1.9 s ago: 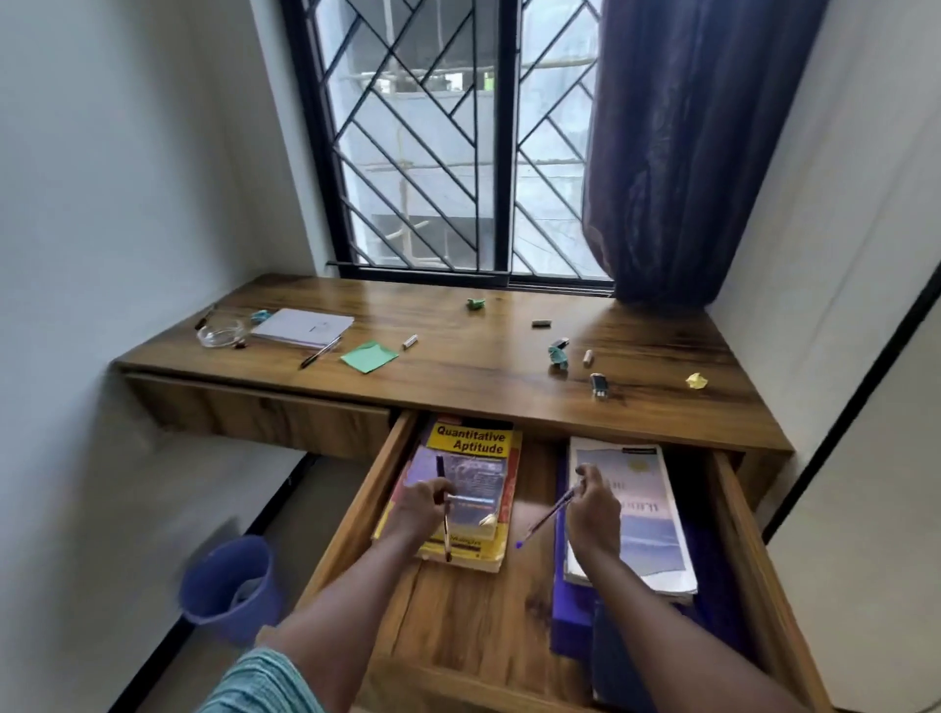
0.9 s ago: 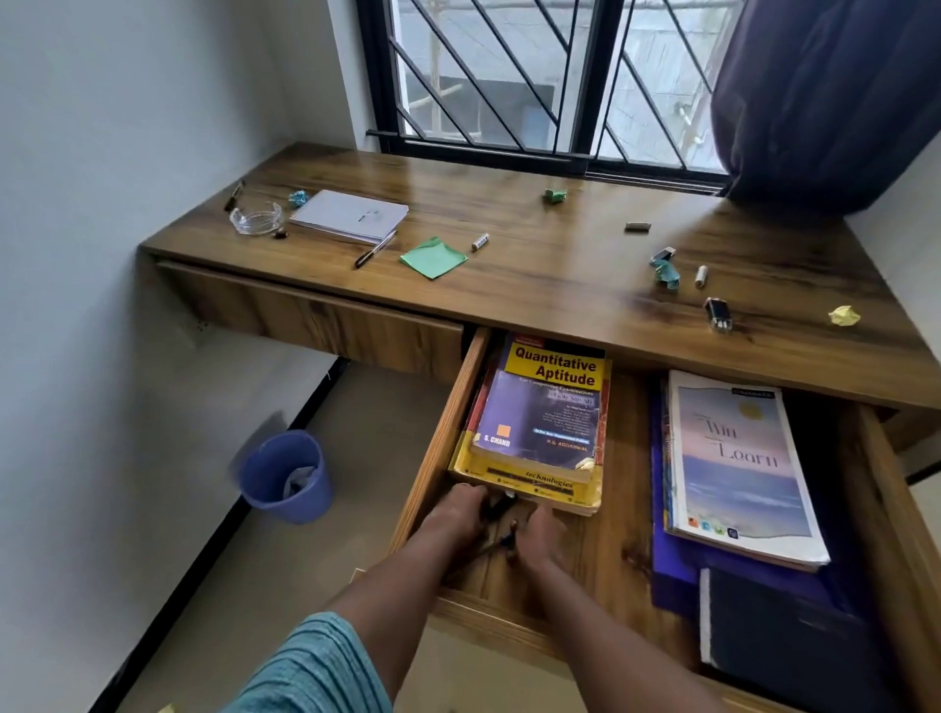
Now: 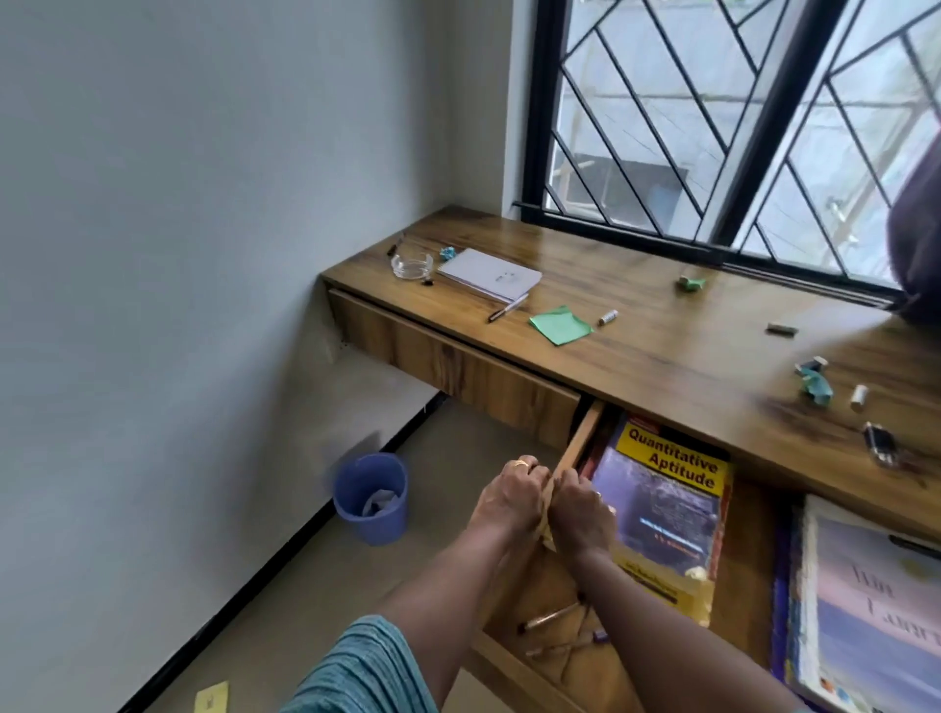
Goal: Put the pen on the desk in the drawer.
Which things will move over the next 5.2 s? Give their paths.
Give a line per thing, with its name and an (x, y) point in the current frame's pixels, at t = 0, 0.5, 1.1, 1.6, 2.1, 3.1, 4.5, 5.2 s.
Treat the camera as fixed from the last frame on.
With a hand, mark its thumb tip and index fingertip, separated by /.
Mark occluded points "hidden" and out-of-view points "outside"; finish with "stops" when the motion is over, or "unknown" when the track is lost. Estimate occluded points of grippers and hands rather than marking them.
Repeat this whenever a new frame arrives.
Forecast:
black-capped ballpoint pen: (397, 244) (397, 244) (397, 244) (396, 238) (405, 243) (391, 283) (651, 638) (660, 697)
black-capped ballpoint pen: (507, 307) (507, 307) (507, 307) (505, 299) (505, 291) (466, 310) (691, 687) outside
left hand: (546, 481)/(545, 470) (426, 373)/(435, 365) (395, 282)/(400, 280) (388, 239)/(385, 242) (390, 243)/(382, 245) (387, 271)/(367, 258) (644, 653)/(650, 646) (626, 650)/(631, 640)
right hand: (557, 478)/(559, 480) (462, 371)/(463, 376) (485, 307)/(488, 309) (508, 298)/(509, 297) (509, 292)/(514, 298) (477, 331)/(483, 332) (689, 679)/(683, 680) (667, 684)/(658, 695)

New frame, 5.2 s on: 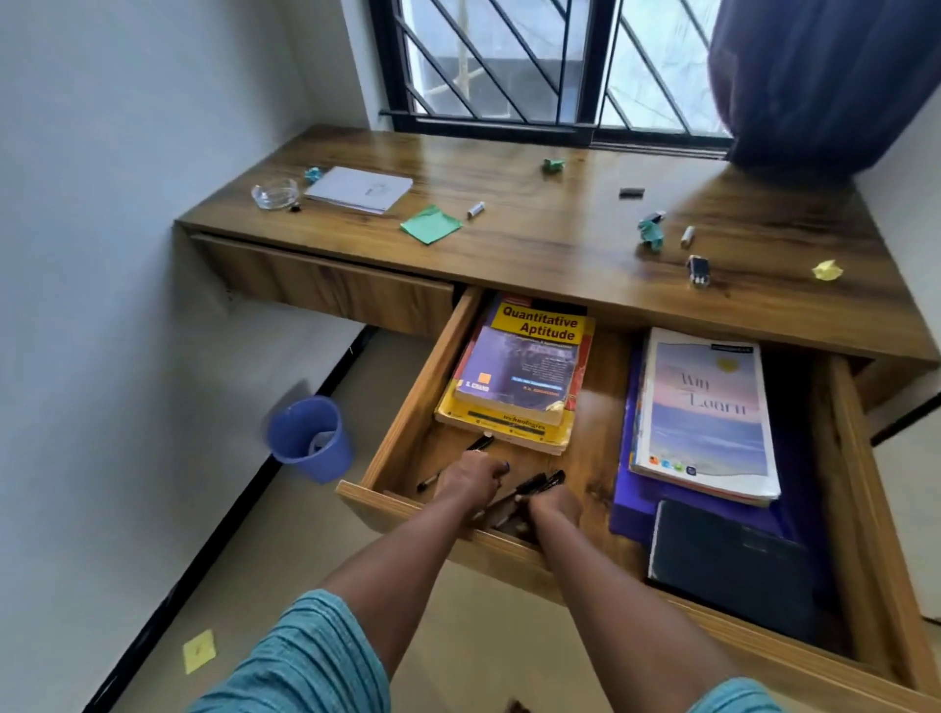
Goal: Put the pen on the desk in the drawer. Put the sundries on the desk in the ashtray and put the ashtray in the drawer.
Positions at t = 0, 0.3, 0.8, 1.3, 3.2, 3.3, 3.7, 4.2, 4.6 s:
wooden drawer with books: (617, 463) (617, 463) (616, 446) (614, 441) (672, 332) (672, 332) hidden hidden hidden
dark grey battery: (631, 193) (631, 193) (631, 193) (631, 193) (631, 193) (631, 193) (631, 193) (631, 188) (546, 160)
white battery: (687, 235) (687, 235) (687, 235) (687, 235) (687, 235) (687, 235) (683, 210) (679, 182) (544, 175)
left hand: (499, 477)/(507, 470) (448, 450)/(454, 447) (423, 509)/(416, 521) (456, 462)/(448, 480) unknown
right hand: (536, 493)/(530, 503) (572, 497)/(577, 504) (607, 554)/(725, 619) (628, 505)/(730, 555) unknown

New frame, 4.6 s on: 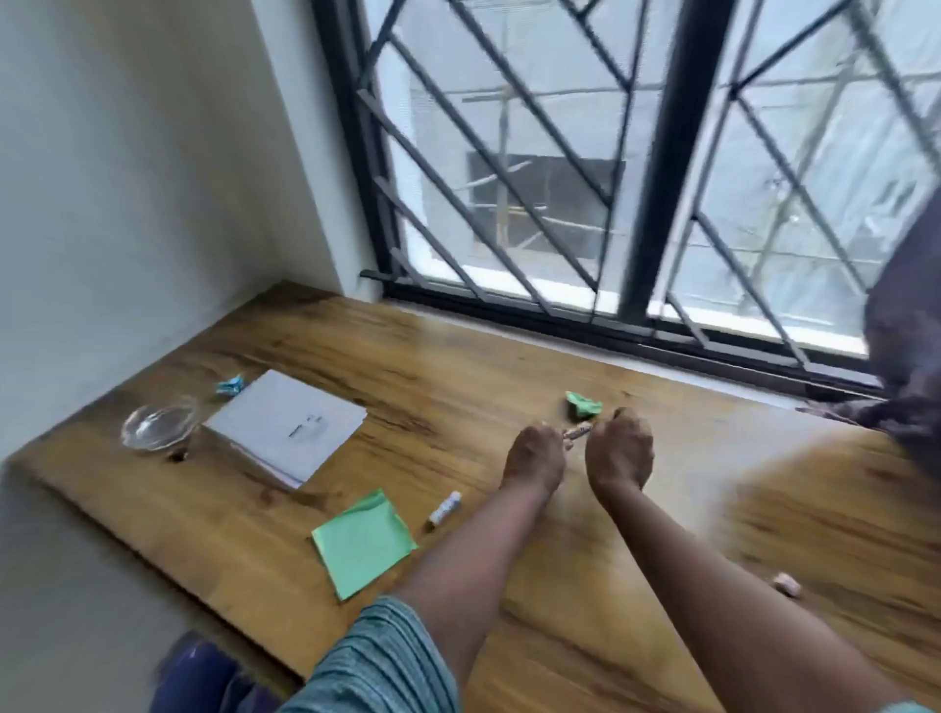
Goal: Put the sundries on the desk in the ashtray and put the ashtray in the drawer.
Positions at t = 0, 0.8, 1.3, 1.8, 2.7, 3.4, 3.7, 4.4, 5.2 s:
dark grey battery: (575, 432) (157, 396) (163, 411) (158, 414) (150, 421) stops
white battery: (568, 459) (197, 381) hidden hidden (159, 425) stops
white battery: (444, 509) (444, 509) (444, 509) (444, 509) (449, 510) (172, 407) (151, 400) (174, 412) hidden
left hand: (567, 436)/(557, 437) (141, 403)/(143, 411) (150, 412)/(156, 427) (159, 399)/(169, 409) (423, 504)/(431, 510) (166, 409)/(167, 423) (134, 407)/(136, 425) (136, 406)/(139, 420) (269, 525)/(290, 532)
right hand: (614, 419)/(616, 424) (189, 386)/(193, 387) (181, 404)/(183, 404) (189, 403)/(189, 407) (450, 504)/(455, 508) (170, 414)/(167, 409) (149, 398)/(143, 397) (179, 402)/(174, 400) (295, 547)/(310, 528)

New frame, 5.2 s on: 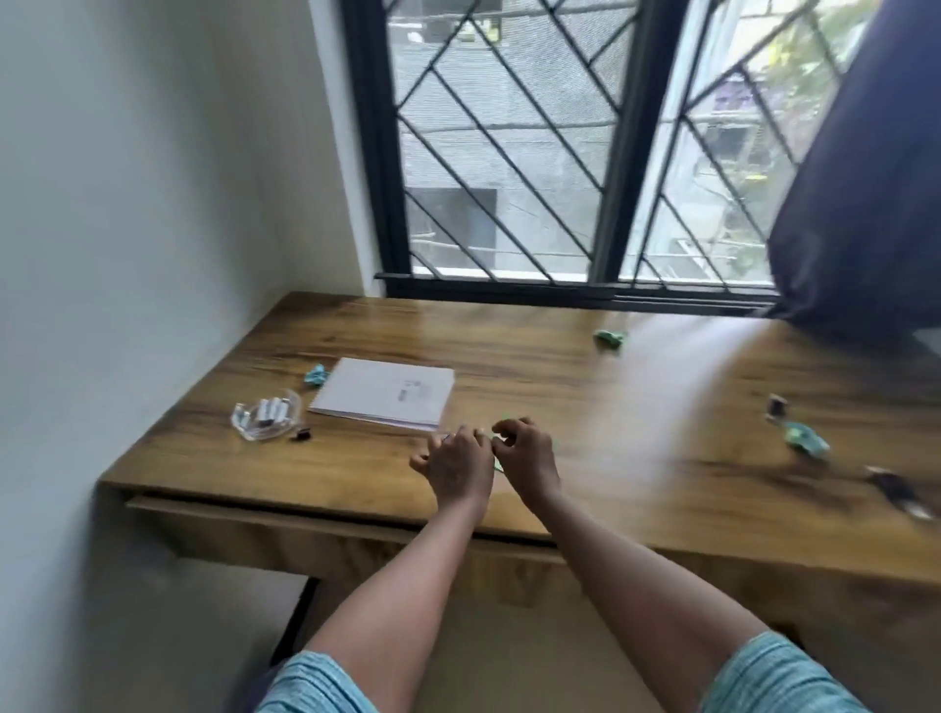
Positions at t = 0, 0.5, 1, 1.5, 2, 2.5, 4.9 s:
wooden drawer with books: (794, 595) (794, 595) (810, 608) (804, 596) (820, 649) outside hidden
left hand: (475, 432)/(478, 443) (727, 616)/(729, 638) (710, 597)/(717, 588) (688, 605)/(697, 601) outside outside unknown
right hand: (495, 445)/(494, 435) (807, 634)/(805, 642) (919, 605)/(879, 588) outside/(904, 623) outside outside (416, 385)/(436, 387)

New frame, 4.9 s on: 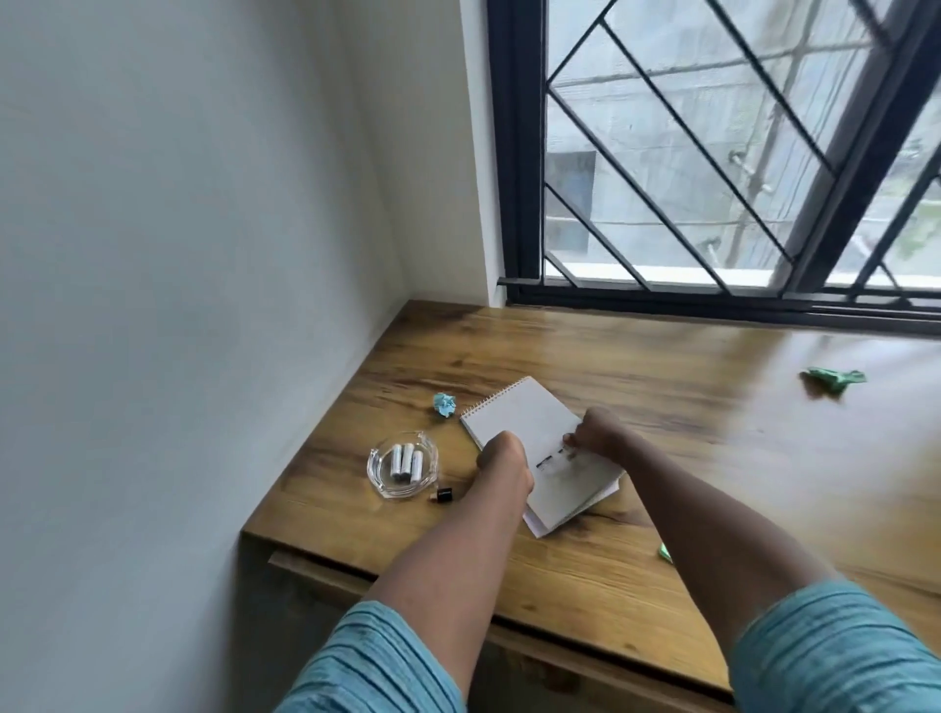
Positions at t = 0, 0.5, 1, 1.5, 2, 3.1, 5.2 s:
spiral notepad: (541, 451) (540, 464) (709, 696) outside hidden outside hidden
right hand: (567, 437)/(589, 437) (589, 480)/(585, 461) outside outside unknown

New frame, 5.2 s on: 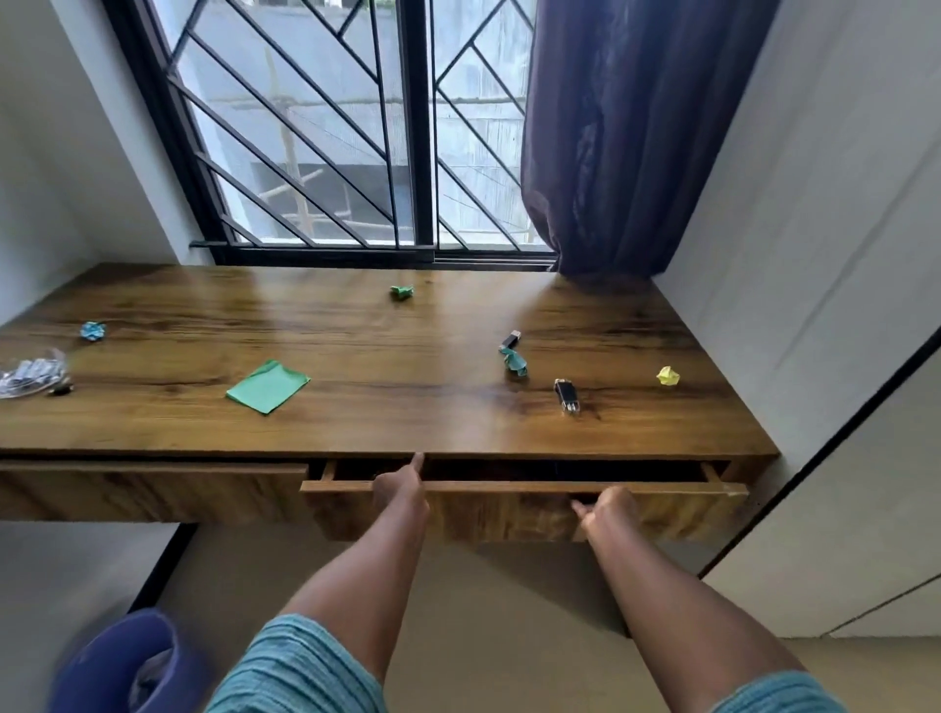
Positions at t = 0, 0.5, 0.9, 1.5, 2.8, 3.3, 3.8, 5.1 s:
wooden drawer with books: (522, 503) (540, 483) (526, 479) (526, 479) (526, 479) (526, 479) (526, 479) hidden
empty wooden drawer: (150, 492) (150, 492) (150, 492) (150, 492) (161, 503) (82, 563) outside outside
left hand: (423, 450)/(410, 479) (433, 434)/(418, 445) (377, 458)/(374, 456) (150, 547)/(154, 540) (59, 492)/(67, 466) outside outside outside
right hand: (607, 483)/(598, 491) (576, 422)/(580, 451) (506, 425)/(502, 454) (269, 493)/(296, 465) (72, 520)/(106, 510) outside outside outside/(8, 418)

